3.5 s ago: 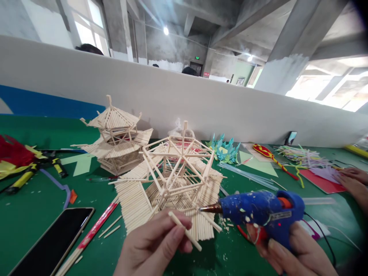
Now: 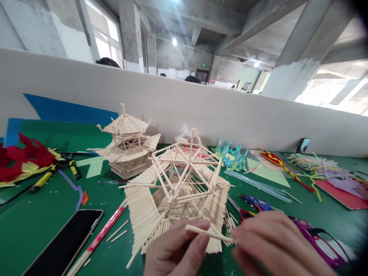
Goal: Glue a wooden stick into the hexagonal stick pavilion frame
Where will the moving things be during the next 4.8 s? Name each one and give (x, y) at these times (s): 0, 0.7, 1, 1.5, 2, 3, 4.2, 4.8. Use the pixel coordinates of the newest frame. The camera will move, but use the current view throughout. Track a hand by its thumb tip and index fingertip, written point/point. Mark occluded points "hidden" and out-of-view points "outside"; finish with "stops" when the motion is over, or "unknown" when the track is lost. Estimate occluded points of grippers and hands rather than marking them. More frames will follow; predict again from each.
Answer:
short wooden stick: (209, 234) (193, 214) (202, 180) (194, 180) (185, 189) (184, 190) (184, 189) hidden
right hand: (238, 243)/(232, 243) (205, 216)/(198, 212) (212, 185)/(204, 184) (202, 184)/(198, 185) (195, 192)/(191, 198) (193, 189)/(188, 195) (193, 190)/(191, 198) (191, 189)/(195, 197)

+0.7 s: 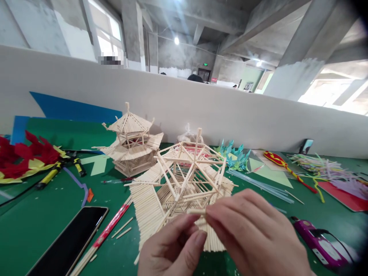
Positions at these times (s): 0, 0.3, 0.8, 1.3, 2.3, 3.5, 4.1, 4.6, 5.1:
short wooden stick: (201, 212) (209, 178) (201, 179) (192, 187) (190, 189) (190, 188) hidden hidden (206, 187)
right hand: (214, 213)/(207, 210) (218, 183)/(211, 182) (209, 183)/(205, 183) (201, 190)/(197, 196) (199, 187)/(194, 194) (199, 189)/(197, 196) (197, 187)/(201, 195) (200, 189)/(203, 192) (235, 183)/(228, 172)

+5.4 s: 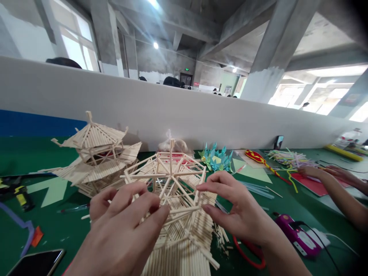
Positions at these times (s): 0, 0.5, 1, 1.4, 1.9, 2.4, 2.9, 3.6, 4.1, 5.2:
short wooden stick: (183, 210) (180, 209) (180, 210) (183, 209) (192, 206) (193, 206) (192, 205) hidden hidden hidden
left hand: (155, 214)/(169, 212) (153, 214)/(168, 212) (155, 214)/(167, 212) (168, 213)/(175, 204) (176, 213)/(186, 204) (176, 212)/(186, 203) (177, 211)/(186, 204) (181, 208)/(191, 202) (178, 208)/(192, 210) (176, 210)/(189, 210)
right hand: (206, 208)/(195, 190) (197, 213)/(192, 197) (196, 214)/(192, 197) (194, 212)/(191, 197) (196, 212)/(192, 197) (197, 211)/(192, 197) (195, 211)/(193, 198) (197, 211)/(192, 198) (199, 211)/(193, 198) (196, 208)/(192, 198)

